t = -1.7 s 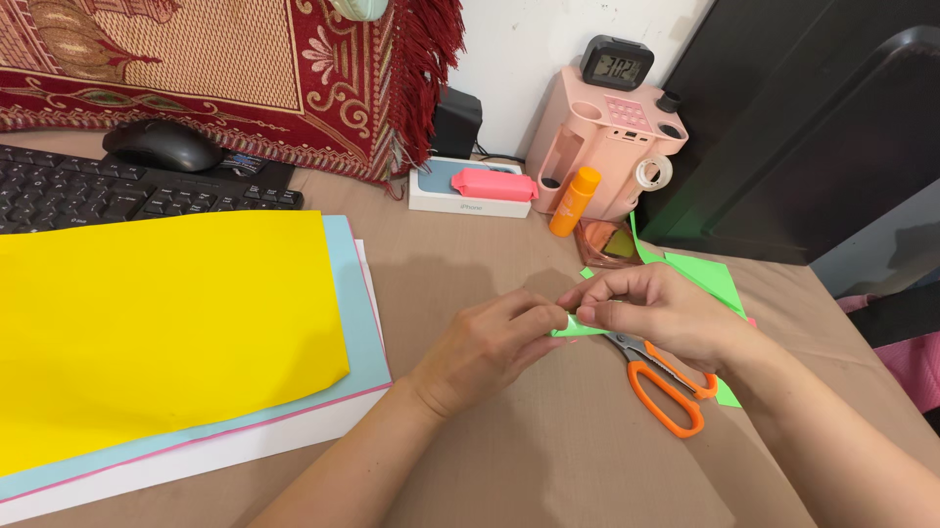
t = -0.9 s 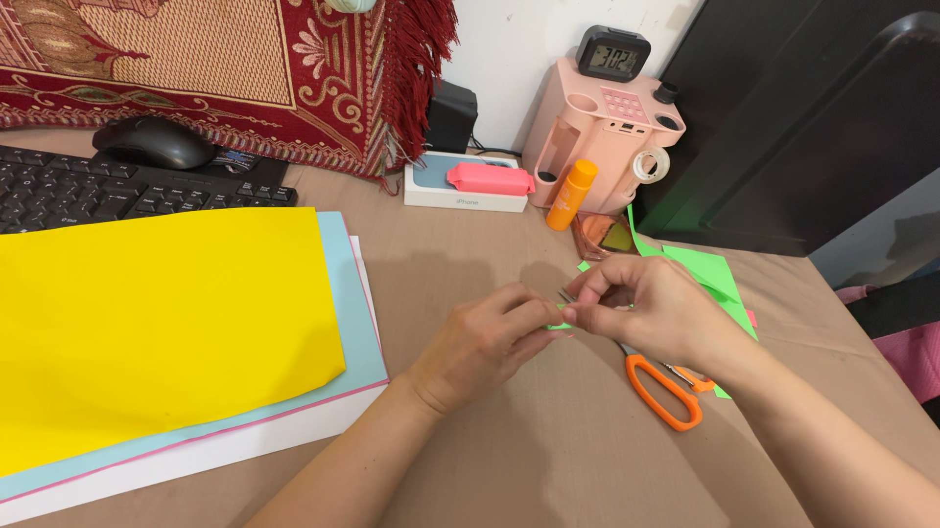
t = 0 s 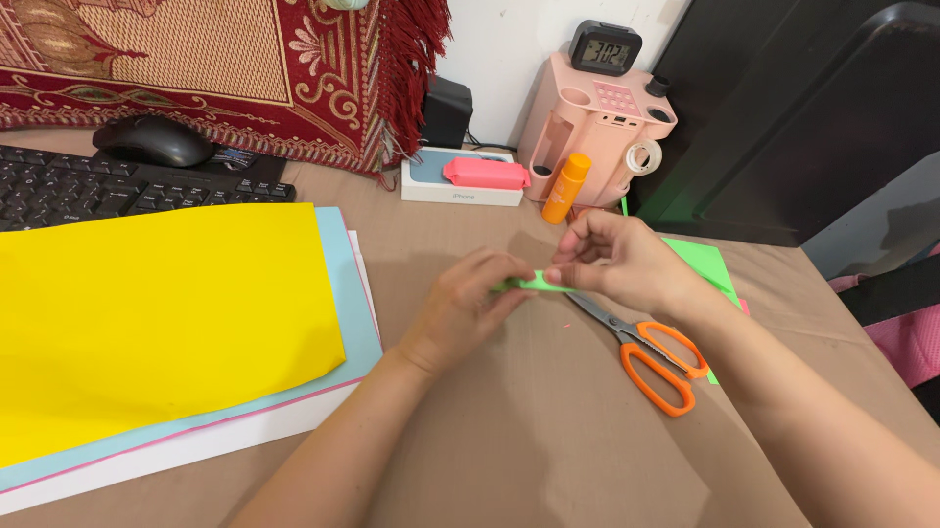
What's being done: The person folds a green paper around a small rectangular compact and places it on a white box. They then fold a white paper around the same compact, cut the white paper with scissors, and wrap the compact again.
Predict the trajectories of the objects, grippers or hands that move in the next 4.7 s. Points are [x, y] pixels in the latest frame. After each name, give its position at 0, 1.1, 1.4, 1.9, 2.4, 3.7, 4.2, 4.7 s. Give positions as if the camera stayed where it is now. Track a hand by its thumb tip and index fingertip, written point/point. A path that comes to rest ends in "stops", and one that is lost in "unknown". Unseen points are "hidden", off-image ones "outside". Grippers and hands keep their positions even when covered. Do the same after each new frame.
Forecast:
green paper-wrapped package: [535, 285] [527, 267] [519, 268] [531, 270] [516, 266] [537, 274] [497, 214] [473, 147]
left hand: [528, 293]/[524, 274] [513, 276]/[514, 247] [512, 273]/[518, 246] [514, 276]/[517, 250] [507, 265]/[510, 241] [498, 212]/[509, 240] [461, 207]/[445, 178] [445, 138]/[425, 115]
right hand: [553, 278]/[565, 257] [534, 281]/[533, 246] [532, 278]/[528, 248] [530, 280]/[536, 254] [527, 276]/[533, 246] [585, 239]/[565, 221] [604, 201]/[572, 189] [549, 224]/[531, 213]

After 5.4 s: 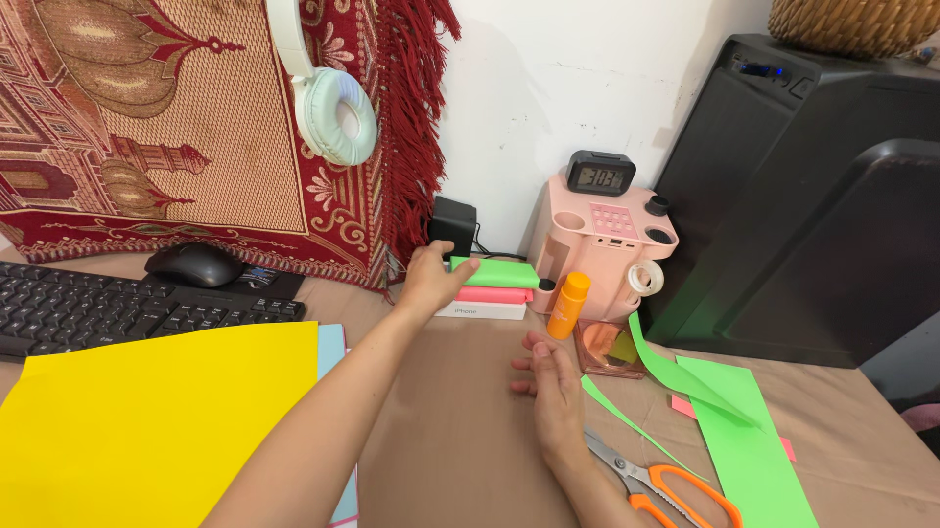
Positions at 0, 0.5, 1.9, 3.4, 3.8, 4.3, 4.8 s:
green paper-wrapped package: [496, 273] [496, 272] [480, 357] [497, 358] [506, 382] [476, 391] [480, 400]
pink paper-wrapped package: [492, 295] [492, 295] [569, 355] [542, 371] [551, 362] [534, 359] [514, 385]
left hand: [476, 264]/[448, 243] [485, 301]/[473, 266] [482, 354]/[487, 332] [521, 379]/[460, 302] [486, 342]/[476, 306] [466, 334]/[471, 320] [469, 339]/[479, 340]
right hand: [545, 347]/[527, 337] [541, 349]/[522, 342] [602, 332]/[566, 326] [518, 379]/[520, 331] [525, 372]/[528, 337] [494, 385]/[509, 356] [526, 362]/[522, 352]

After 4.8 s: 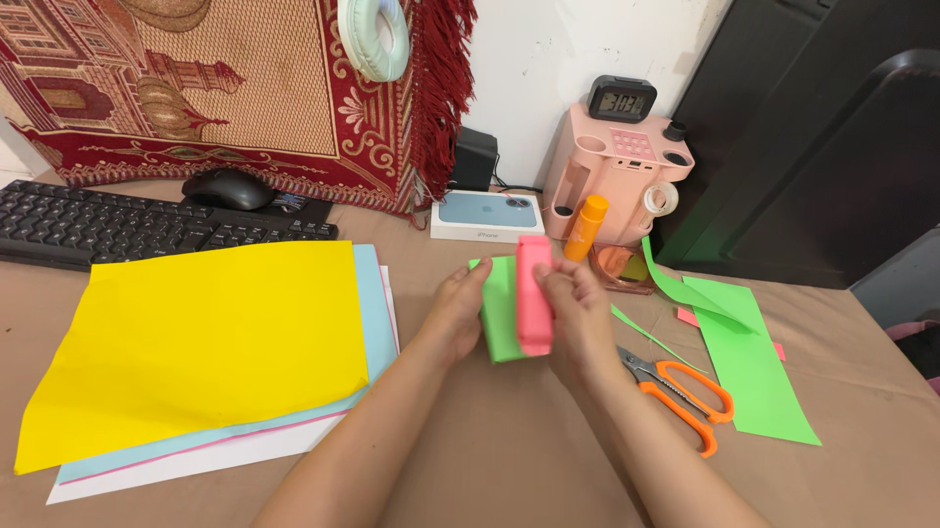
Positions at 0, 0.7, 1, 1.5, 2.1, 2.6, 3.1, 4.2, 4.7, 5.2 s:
green paper-wrapped package: [499, 309] [484, 264] [502, 300] [502, 278] [521, 266] [492, 191] [504, 219] [488, 219] stops
pink paper-wrapped package: [533, 295] [481, 278] [511, 283] [496, 306] [518, 292] [499, 207] [507, 199] [491, 200] stops
square pink powder compact: [621, 267] [621, 267] [621, 267] [621, 267] [621, 267] [621, 267] [621, 267] [621, 267] [612, 256] [591, 269]
left hand: [487, 254]/[496, 258] [462, 238]/[456, 240] [488, 247]/[450, 216] [442, 241]/[456, 241] [507, 288]/[478, 242] [484, 195]/[439, 179] [485, 187]/[448, 177] [502, 286]/[508, 234] [492, 298]/[498, 271] [476, 302]/[491, 284]
right hand: [547, 269]/[541, 263] [522, 287]/[526, 269] [550, 275]/[531, 261] [504, 325]/[533, 255] [542, 279]/[557, 249] [566, 261]/[564, 247] [558, 263]/[552, 251] [582, 268]/[589, 260] [587, 277]/[632, 253] [587, 282]/[604, 265]

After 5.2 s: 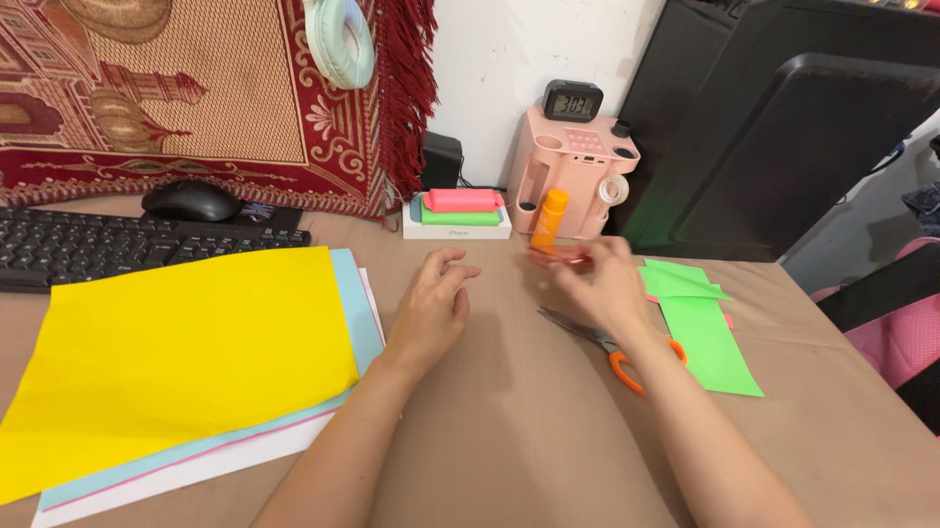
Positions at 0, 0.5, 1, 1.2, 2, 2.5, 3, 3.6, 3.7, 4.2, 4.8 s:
square pink powder compact: [562, 257] [486, 308] [486, 307] [486, 312] [490, 305] [504, 301] [506, 301] [509, 293] [515, 293] [546, 288] [534, 303]
yellow paper sheet: [184, 359] [184, 359] [184, 359] [184, 359] [184, 359] [205, 346] [237, 329] [371, 380] [378, 372] [405, 352] [440, 302]
left hand: [460, 292]/[474, 274] [467, 294]/[468, 285] [490, 353]/[466, 270] [483, 353]/[464, 268] [483, 350]/[467, 265] [385, 390]/[335, 317] [381, 377]/[358, 365] [540, 344]/[539, 326] [544, 344]/[542, 320] [511, 375]/[488, 317] [496, 363]/[469, 286]
right hand: [559, 269]/[573, 255] [476, 348]/[494, 312] [517, 331]/[522, 297] [536, 326]/[534, 305] [494, 326]/[491, 297] [500, 320]/[511, 286] [502, 324]/[514, 286] [513, 342]/[524, 290] [517, 335]/[528, 295] [535, 313]/[556, 267] [533, 334]/[542, 282]

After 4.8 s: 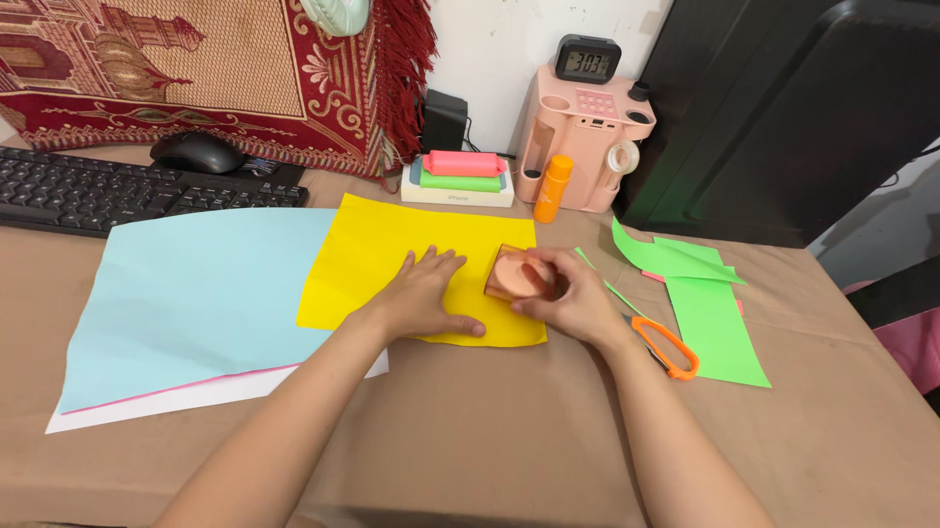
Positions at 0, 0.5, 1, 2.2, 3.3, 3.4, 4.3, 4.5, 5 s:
square pink powder compact: [520, 276] [497, 289] [493, 289] [491, 284] [492, 286] [494, 285] [512, 278] stops
yellow paper sheet: [423, 270] [414, 270] [408, 267] [407, 258] [417, 263] [421, 264] [276, 256] [280, 258] [265, 244]
white paper sheet: [206, 395] [206, 395] [206, 395] [206, 395] [206, 395] [206, 395] [206, 395] [150, 411] [329, 361]
left hand: [479, 335]/[459, 257] [477, 335]/[458, 263] [473, 333]/[485, 272] [474, 314]/[468, 307] [442, 331]/[470, 275] [431, 317]/[471, 274] [361, 347]/[383, 290] [366, 335]/[384, 300] [343, 301]/[359, 292]
right hand: [517, 308]/[531, 255] [506, 332]/[512, 257] [537, 332]/[541, 286] [530, 327]/[537, 316] [497, 325]/[520, 264] [497, 321]/[516, 267] [441, 348]/[432, 332] [401, 369]/[392, 356] [477, 324]/[463, 307]

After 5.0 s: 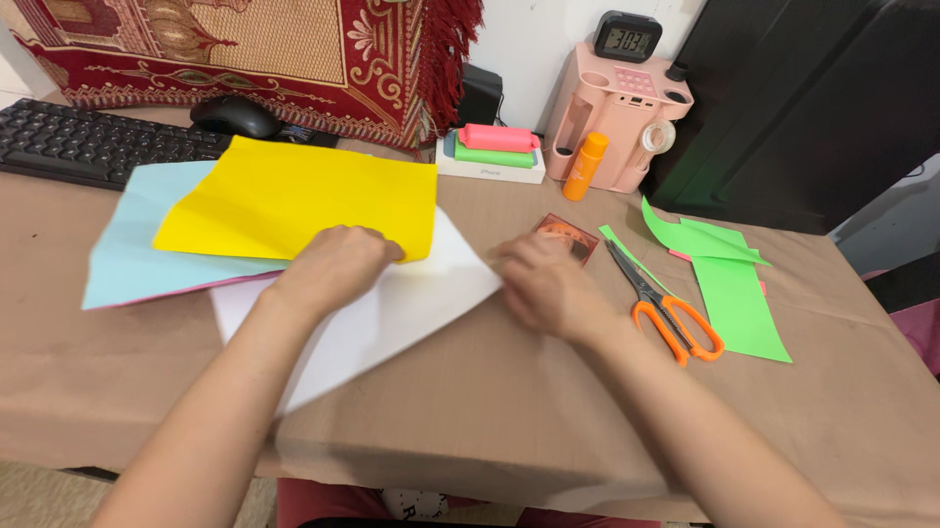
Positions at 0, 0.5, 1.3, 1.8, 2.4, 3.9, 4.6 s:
square pink powder compact: [567, 238] [558, 244] [630, 221] [598, 228] [600, 260] [558, 280] [557, 272]
yellow paper sheet: [311, 201] [281, 216] stops
white paper sheet: [385, 311] [424, 332] [510, 290] [516, 292] [507, 266] [496, 257] [483, 249]
left hand: [381, 262]/[395, 255] [431, 294]/[432, 257] [597, 367]/[595, 296] [570, 310]/[544, 248] [514, 286]/[510, 230] [525, 329]/[544, 243] [517, 346]/[539, 308]
right hand: [513, 291]/[500, 273] [570, 284]/[578, 256] [616, 244]/[643, 211] [580, 246]/[618, 212] [596, 297]/[617, 224] [582, 333]/[594, 240] [586, 345]/[590, 335]

